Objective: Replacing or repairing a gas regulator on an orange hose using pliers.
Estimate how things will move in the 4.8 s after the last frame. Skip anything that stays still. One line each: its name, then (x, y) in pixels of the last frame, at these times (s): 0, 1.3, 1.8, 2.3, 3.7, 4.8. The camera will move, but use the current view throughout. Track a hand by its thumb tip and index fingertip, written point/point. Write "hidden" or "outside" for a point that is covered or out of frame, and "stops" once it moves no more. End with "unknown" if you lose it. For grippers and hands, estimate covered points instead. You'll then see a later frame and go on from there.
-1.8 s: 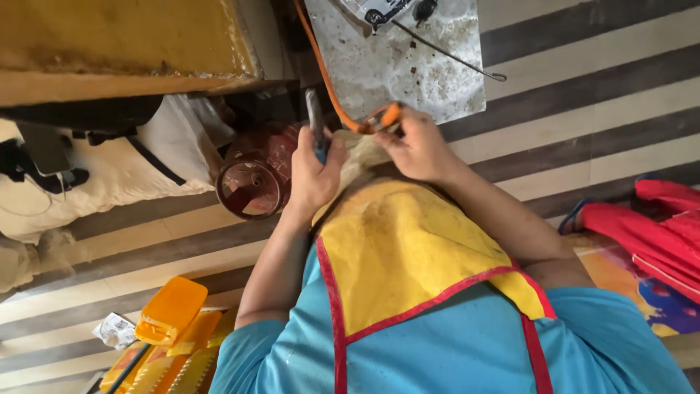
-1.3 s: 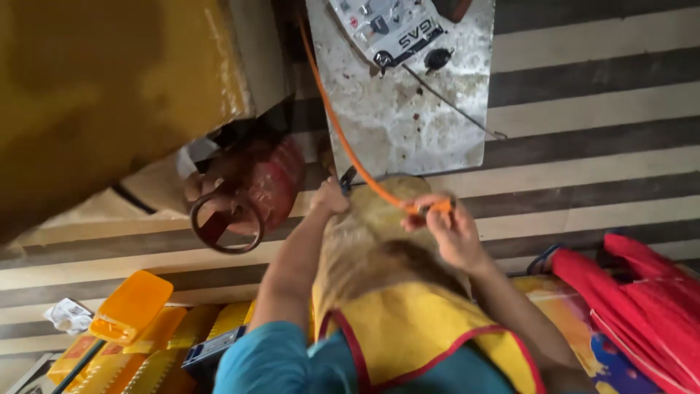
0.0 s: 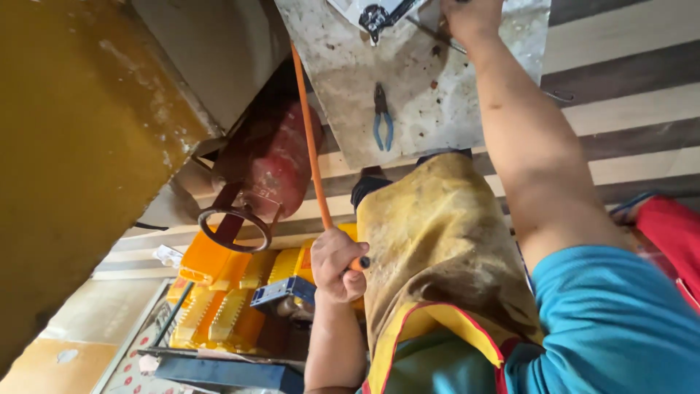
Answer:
orange gas hose: (313, 159) outside outside outside outside outside
left hand: (359, 268)/(361, 248) outside outside outside outside outside

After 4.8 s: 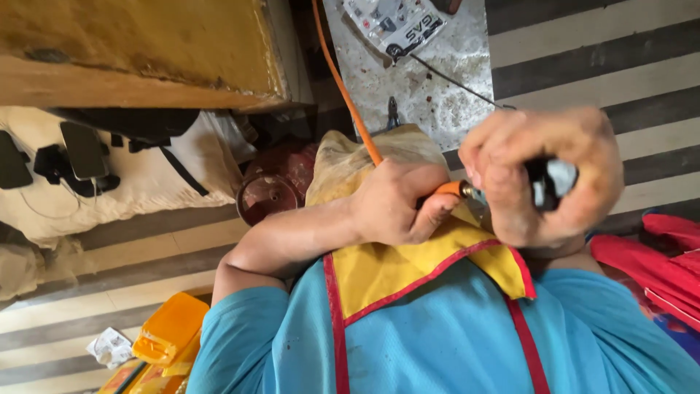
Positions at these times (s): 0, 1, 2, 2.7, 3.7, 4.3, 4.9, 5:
orange gas hose: (357, 118) (350, 106) (353, 144) (282, 105) (250, 94) (263, 100) (281, 96) (277, 93)
black and teal gas regulator: (538, 184) (513, 123) (498, 72) (395, 160) (379, 121) (376, 152) (380, 133) (383, 128)
left hand: (458, 207)/(443, 202) (445, 163)/(426, 174) (353, 149)/(354, 135) (247, 91)/(278, 96) (176, 63)/(216, 76) (203, 56)/(232, 88) (256, 32)/(246, 77) (255, 29)/(245, 79)
right hand: (501, 161)/(514, 148) (489, 82)/(503, 85) (496, 57)/(494, 26) (382, 167)/(377, 137) (357, 125)/(362, 111) (349, 154)/(364, 131) (365, 127)/(368, 114) (363, 128)/(371, 110)

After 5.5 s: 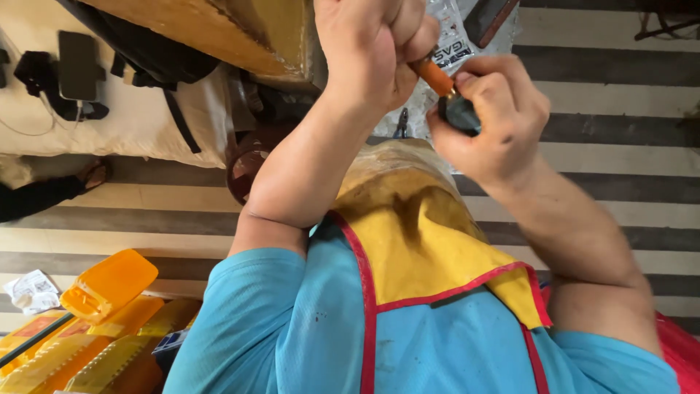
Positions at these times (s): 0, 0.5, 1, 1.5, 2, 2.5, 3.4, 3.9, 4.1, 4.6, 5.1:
orange gas hose: (399, 49) (404, 17) outside outside outside outside outside (642, 9) (632, 72) outside outside
black and teal gas regulator: (460, 114) (481, 106) (501, 83) (516, 94) (516, 85) (507, 79) (565, 116) (665, 155) (659, 155) (622, 187) outside
left hand: outside/(364, 26) outside outside outside outside outside outside outside outside/(569, 80) outside/(590, 143) outside
right hand: (437, 106)/(463, 88) (438, 119)/(475, 91) (463, 96)/(499, 73) (492, 96)/(532, 75) (507, 78)/(534, 64) (475, 90)/(496, 60) (530, 122)/(600, 79) (646, 150)/(692, 116) (651, 163)/(684, 133) (652, 187)/(622, 163) outside

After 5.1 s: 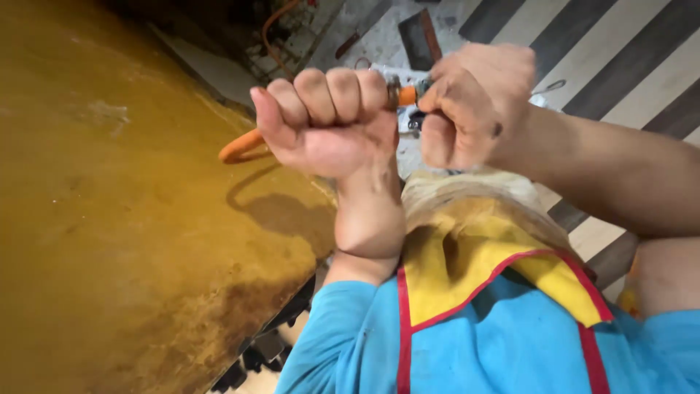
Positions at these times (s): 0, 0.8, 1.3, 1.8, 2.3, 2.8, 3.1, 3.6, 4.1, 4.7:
orange gas hose: (257, 138) (243, 141) (247, 181) (231, 139) (283, 161) (335, 169) (343, 169) (341, 173) (330, 184) (355, 172)
black and teal gas regulator: (425, 95) (403, 100) (448, 100) (400, 95) (429, 101) (428, 100) (441, 94) (422, 102) (395, 97) (425, 91)
left hand: (256, 100)/(308, 131) (256, 91)/(303, 119) (264, 145)/(323, 155) (249, 79)/(303, 109) (279, 122)/(318, 132) (397, 128)/(399, 123) (415, 127)/(409, 132) (419, 137)/(416, 158) (387, 136)/(391, 144) (420, 128)/(421, 145)
right hand: (436, 109)/(443, 106) (411, 82)/(416, 91) (421, 68)/(423, 87) (410, 75)/(402, 67) (421, 104)/(416, 108) (420, 113)/(427, 87) (444, 98)/(442, 91) (438, 113)/(408, 93) (414, 89)/(397, 80) (430, 57)/(412, 82)

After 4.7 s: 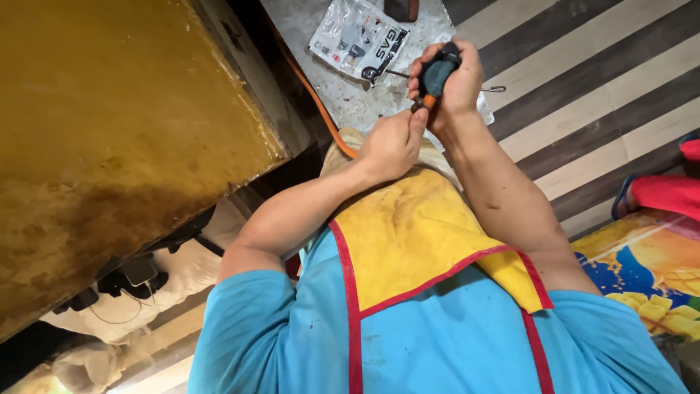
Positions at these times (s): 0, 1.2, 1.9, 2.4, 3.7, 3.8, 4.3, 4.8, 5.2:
orange gas hose: (336, 135) (338, 132) (340, 131) (337, 138) (352, 133) stops
black and teal gas regulator: (439, 73) (447, 97) (445, 99) (444, 101) (458, 113) stops
left hand: (424, 113)/(413, 129) (423, 125)/(428, 116) (429, 135)/(425, 115) (419, 129)/(418, 108) (449, 145)/(432, 118) (448, 143)/(432, 119) (441, 143)/(418, 116) (443, 139)/(434, 136) (442, 143)/(431, 136)
right hand: (458, 37)/(429, 58) (461, 54)/(457, 76) (462, 57)/(459, 75) (471, 57)/(462, 76) (474, 72)/(487, 89) (476, 71)/(489, 92) (471, 81)/(482, 98) (472, 76)/(487, 93) (473, 74)/(489, 92)

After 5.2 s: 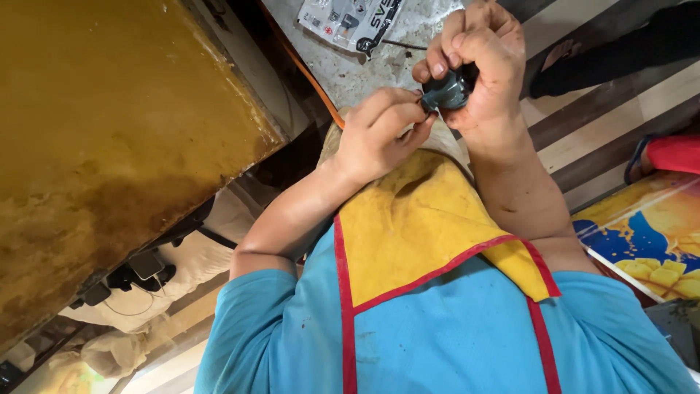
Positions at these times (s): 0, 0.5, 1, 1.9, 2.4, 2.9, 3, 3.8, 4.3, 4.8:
blue-handled pliers: hidden hidden hidden hidden (378, 112) (378, 112) (368, 115) (342, 162) (307, 203) (302, 222)
orange gas hose: (334, 112) (333, 114) (322, 125) (329, 114) (366, 93) (315, 45) (315, 51) (315, 54) (294, 114) (294, 122)
black and teal gas regulator: (448, 89) (457, 85) (467, 77) (461, 53) (474, 29) (410, 23) (409, 29) (402, 15) (370, 102) (375, 137)
left hand: (432, 118)/(418, 111) (430, 131)/(409, 97) (431, 116)/(414, 103) (436, 108)/(416, 84) (365, 130)/(360, 126) (392, 145)/(372, 145) (391, 141)/(369, 143) (358, 192)/(366, 185) (324, 195)/(321, 168) (324, 212)/(349, 209)
right hand: (462, 37)/(481, 56) (472, 30)/(490, 53) (488, 22)/(499, 40) (448, 91)/(483, 5) (466, 42)/(487, 4) (404, 54)/outside (400, 53)/outside (388, 64)/outside (360, 134)/(351, 68) (367, 160)/(347, 127)

